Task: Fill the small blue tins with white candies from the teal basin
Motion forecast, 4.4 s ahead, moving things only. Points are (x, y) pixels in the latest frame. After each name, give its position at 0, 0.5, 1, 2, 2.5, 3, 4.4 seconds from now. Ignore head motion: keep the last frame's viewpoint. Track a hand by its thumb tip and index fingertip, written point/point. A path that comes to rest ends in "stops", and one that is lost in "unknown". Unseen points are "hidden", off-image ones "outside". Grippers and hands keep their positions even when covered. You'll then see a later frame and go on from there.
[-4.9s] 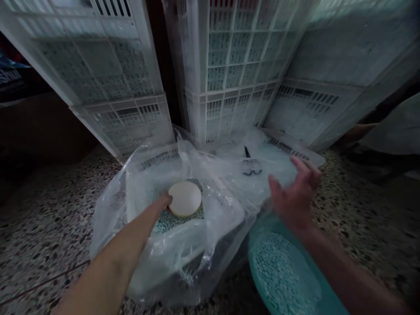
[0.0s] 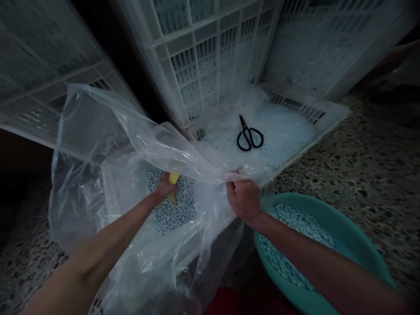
small yellow bowl: (173, 185) (182, 205) (154, 198) (337, 227) (364, 245) (221, 208) (187, 204)
clear plastic liner bag: (151, 201) (142, 206) (143, 212) (173, 208) (192, 205) hidden (156, 209)
left hand: (180, 186)/(172, 173) (173, 194)/(181, 198) (134, 191)/(148, 193) (341, 205)/(293, 186) (349, 270)/(367, 232) (227, 255)/(200, 193) (174, 195)/(180, 196)
right hand: (230, 181)/(226, 175) (228, 180)/(226, 174) (221, 178)/(228, 160) unknown

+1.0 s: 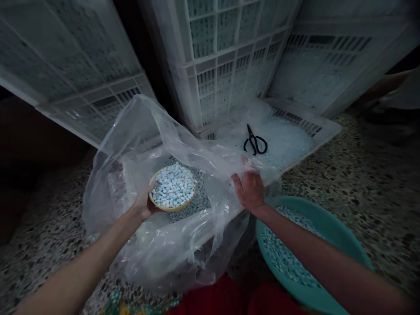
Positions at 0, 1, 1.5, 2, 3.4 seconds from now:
small yellow bowl: (173, 188) (323, 206) (348, 235) (248, 179) (199, 197)
clear plastic liner bag: (167, 197) (195, 193) (212, 191) hidden (177, 195)
left hand: (158, 180)/(167, 184) (324, 185)/(293, 178) (336, 254)/(351, 224) (248, 214)/(243, 164) (189, 188)/(192, 190)

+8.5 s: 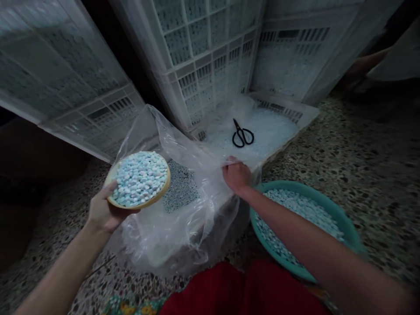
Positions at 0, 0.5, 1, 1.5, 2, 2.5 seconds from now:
small yellow bowl: (138, 180) (221, 194) (304, 208) (306, 198) (329, 204) (335, 213)
clear plastic liner bag: (177, 197) (186, 204) (200, 192) (212, 182) (208, 187) (204, 188)
right hand: (227, 165)/(230, 164) (237, 169)/(236, 168) unknown

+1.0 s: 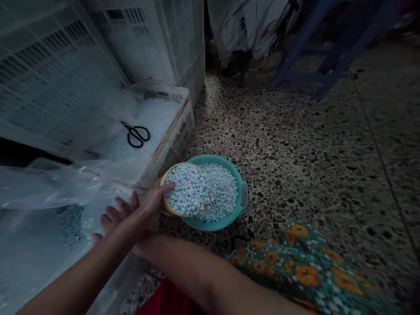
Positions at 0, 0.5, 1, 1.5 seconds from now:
small yellow bowl: (183, 189) (189, 177) (199, 175) (203, 180)
clear plastic liner bag: (50, 252) (74, 224) (64, 236) (56, 241)
left hand: (175, 184)/(170, 178) (191, 182)/(177, 164) (203, 191)/(192, 165) (206, 202)/(202, 172)

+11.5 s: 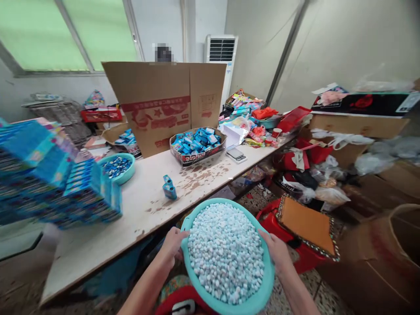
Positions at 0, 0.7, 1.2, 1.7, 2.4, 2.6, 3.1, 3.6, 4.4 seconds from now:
teal basin of white candies: (226, 254) (217, 165) (218, 162) (222, 161) stops
small blue tin: hidden hidden hidden hidden hidden (224, 126) (251, 144) (255, 148) (256, 144)
left hand: (189, 232)/(183, 236) (201, 167)/(199, 170) (205, 167)/(203, 169) (209, 168)/(208, 171) (221, 150)/(217, 152) stops
right hand: (259, 231)/(259, 239) (229, 152)/(233, 157) (227, 149)/(229, 153) (225, 146)/(228, 148) unknown

